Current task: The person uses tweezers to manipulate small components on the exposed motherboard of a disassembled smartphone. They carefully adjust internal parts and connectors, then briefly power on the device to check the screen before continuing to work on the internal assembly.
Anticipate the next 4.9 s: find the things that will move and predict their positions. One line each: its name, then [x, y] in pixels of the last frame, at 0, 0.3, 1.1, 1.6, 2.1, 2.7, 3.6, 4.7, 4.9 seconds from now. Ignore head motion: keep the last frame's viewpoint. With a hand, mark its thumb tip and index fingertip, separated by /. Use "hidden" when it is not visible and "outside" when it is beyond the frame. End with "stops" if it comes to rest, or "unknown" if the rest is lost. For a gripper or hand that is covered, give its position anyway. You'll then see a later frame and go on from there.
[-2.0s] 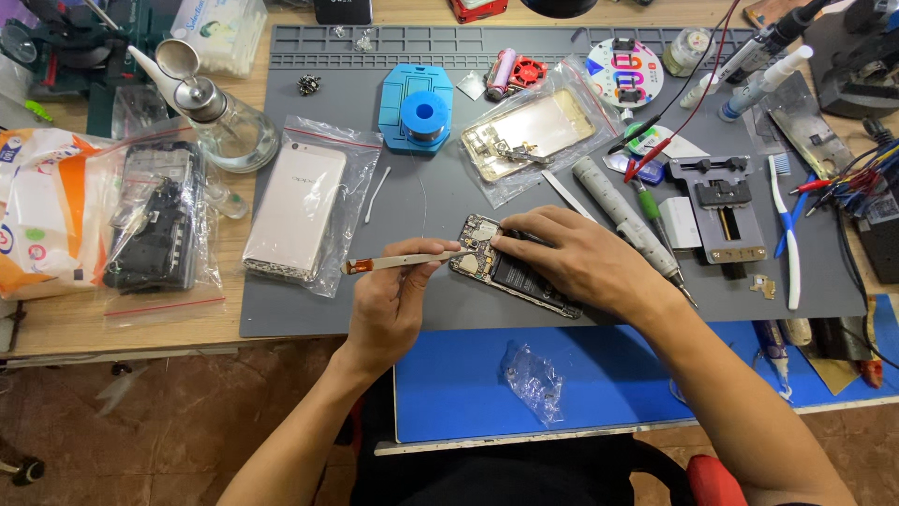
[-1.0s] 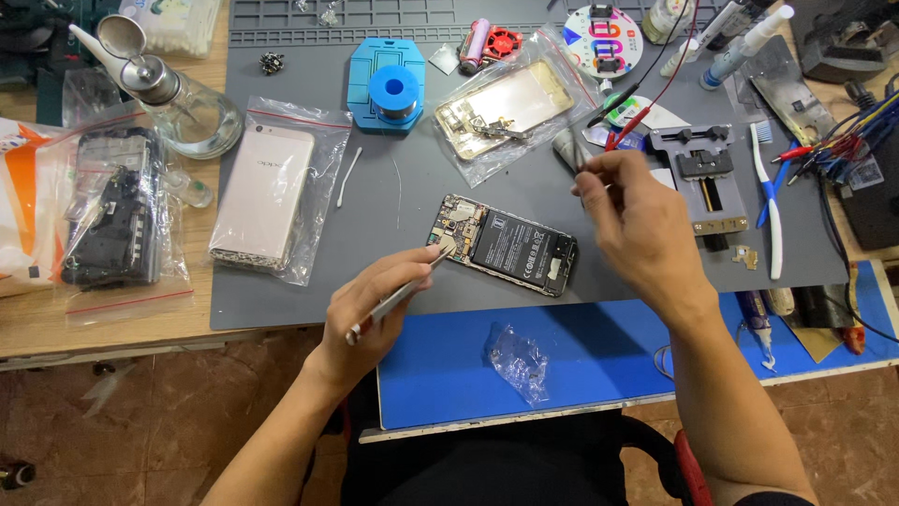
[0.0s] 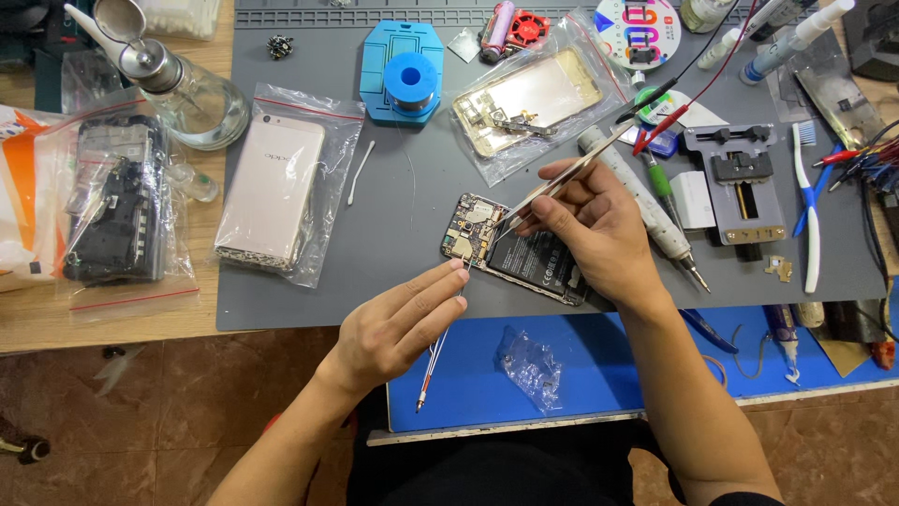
plain silver tweezers: [565, 177] [566, 176] [566, 179] [565, 182] [562, 180] [571, 183] [548, 196] stops
left hand: [445, 310]/[467, 300] [450, 310]/[469, 301] [457, 312]/[473, 303] [458, 308]/[475, 298] [456, 304]/[470, 297] stops
right hand: [541, 200]/[542, 173] [540, 204]/[542, 174] [537, 207]/[541, 177] [535, 207]/[538, 181] [535, 204]/[529, 186] [544, 206]/[535, 189] [514, 218]/[516, 197] stops

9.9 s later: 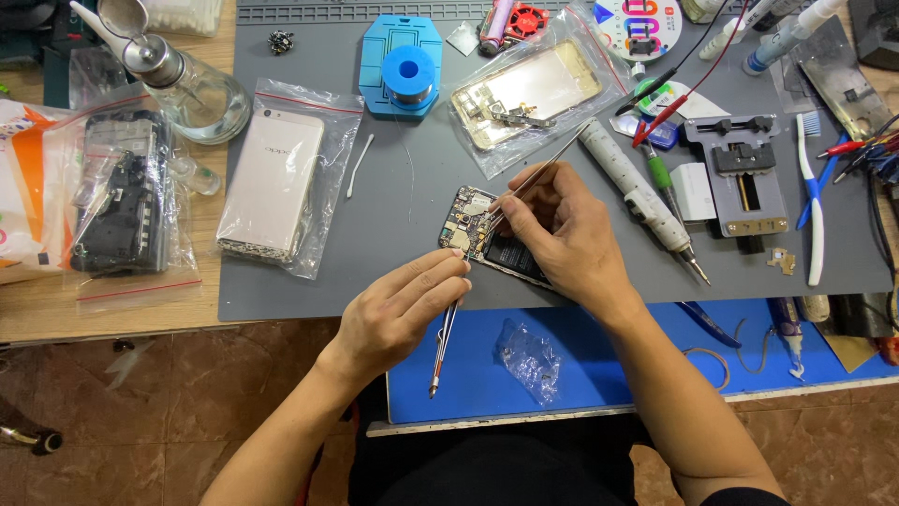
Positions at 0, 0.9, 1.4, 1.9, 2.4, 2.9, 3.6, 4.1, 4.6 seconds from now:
plain silver tweezers: [537, 179] [536, 179] [536, 178] [540, 177] [610, 138] [566, 194] stops
right hand: [507, 200]/[513, 187] [507, 201]/[513, 187] [505, 201]/[510, 186] [505, 201]/[510, 183] [610, 163]/[610, 148] [570, 190]/[580, 176] [566, 194]/[563, 191] [563, 196]/[559, 191] [559, 199]/[556, 193]

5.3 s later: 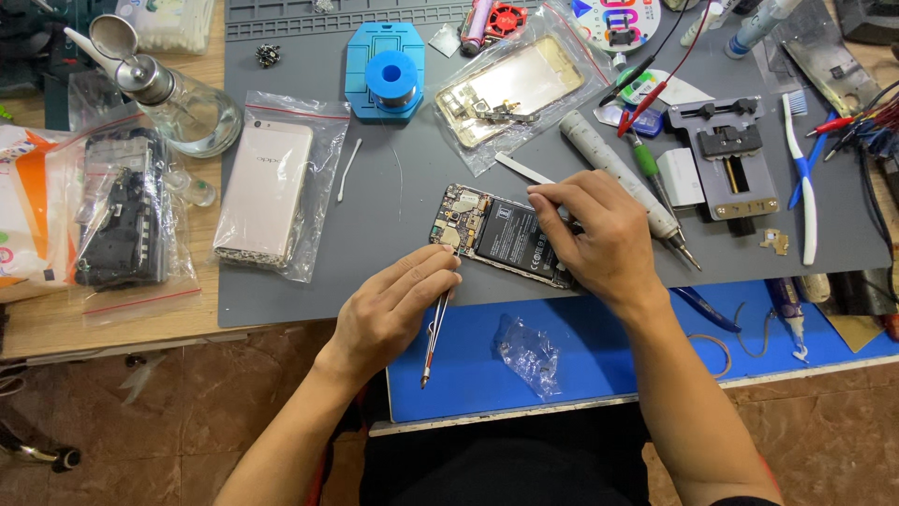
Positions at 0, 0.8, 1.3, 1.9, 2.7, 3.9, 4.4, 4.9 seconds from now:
disassembled black smartphone: [506, 236] [506, 236] [506, 236] [506, 236] [506, 236] [506, 236] [498, 245] [521, 226]
tweezers with orange-taped end: [440, 316] [438, 315] [438, 316] [438, 313] [438, 314] [438, 314] [349, 295] [334, 269]
left hand: [435, 275]/[458, 276] [459, 286]/[463, 279] [460, 289]/[464, 280] [457, 284]/[464, 279] [457, 283]/[464, 280] [451, 281]/[461, 281] [378, 273]/[391, 258] [360, 256]/[373, 244]
right hand: [535, 192]/[534, 191] [542, 200]/[541, 204] [542, 201]/[541, 205] [542, 203]/[540, 207] [541, 202]/[539, 207] [518, 238]/[521, 218] [503, 303]/[504, 245] [539, 266]/[532, 228]

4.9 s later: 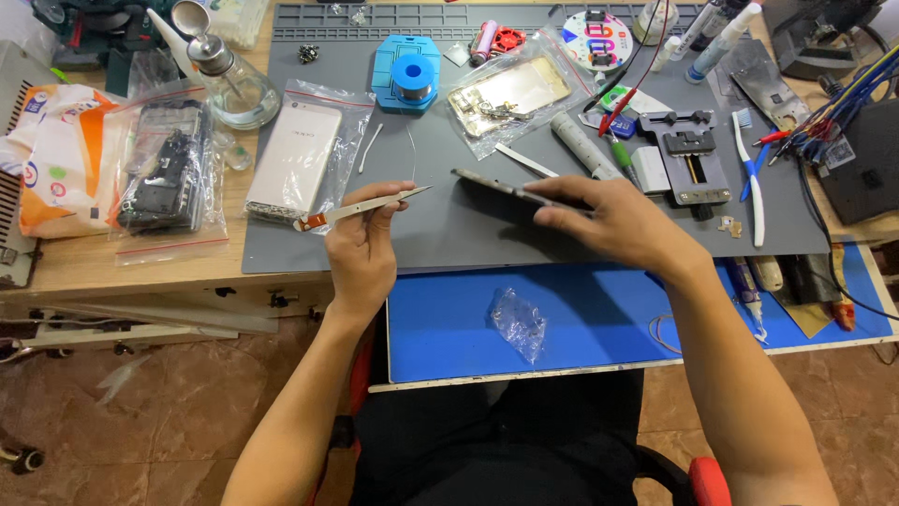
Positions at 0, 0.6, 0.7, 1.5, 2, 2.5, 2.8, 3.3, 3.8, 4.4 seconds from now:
disassembled black smartphone: [520, 195] [524, 174] [525, 174] [504, 147] [476, 149] [446, 156] [441, 155] [445, 158] [431, 152] [416, 146]
tweezers with orange-taped end: [364, 207] [389, 214] [406, 217] [406, 144] stops
left hand: [387, 197]/[398, 189] [412, 202]/[420, 191] [421, 206]/[429, 189] [431, 179]/[443, 148] [438, 172]/[457, 142] [410, 173]/[437, 155] [406, 173]/[433, 153] [408, 172]/[438, 153] [395, 166]/[424, 147] [404, 153]/[405, 122]
right hand: [536, 217]/[530, 193] [552, 161]/[543, 162] [552, 155]/[543, 159] [549, 143]/[531, 147] [525, 161]/[502, 157] [490, 172]/[466, 164] [488, 171]/[477, 157] [465, 153]/[478, 149] [478, 156]/[459, 157] [458, 157]/[442, 153]

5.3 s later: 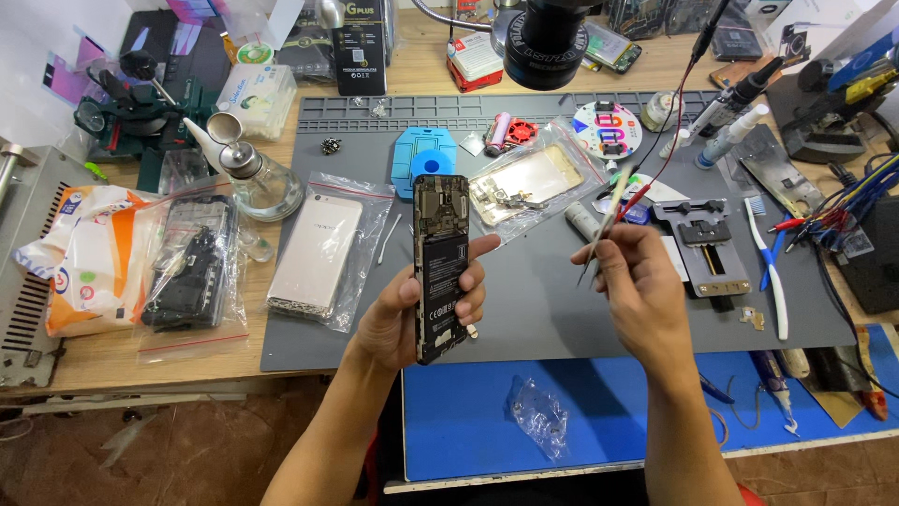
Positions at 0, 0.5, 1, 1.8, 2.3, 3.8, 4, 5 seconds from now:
disassembled black smartphone: [442, 267] [487, 263] [482, 274] [470, 293] [471, 291] [473, 293] [472, 293] [482, 260]
plain silver tweezers: [605, 225] [619, 234] [634, 247] [572, 258] [566, 257] [569, 257] [568, 259] [685, 272]
left hand: [414, 286]/[494, 244] [519, 300]/[480, 221] [483, 298]/[500, 232] [438, 322]/[511, 275] [438, 316]/[502, 275] [443, 318]/[506, 276] [444, 317]/[508, 275] [504, 303]/[446, 205]
right hand: [604, 244]/[600, 236] [619, 237]/[619, 224] [623, 250]/[620, 236] [546, 257]/[554, 250] [541, 255]/[547, 248] [541, 254]/[549, 248] [538, 254]/[547, 248] [676, 263]/[672, 256]

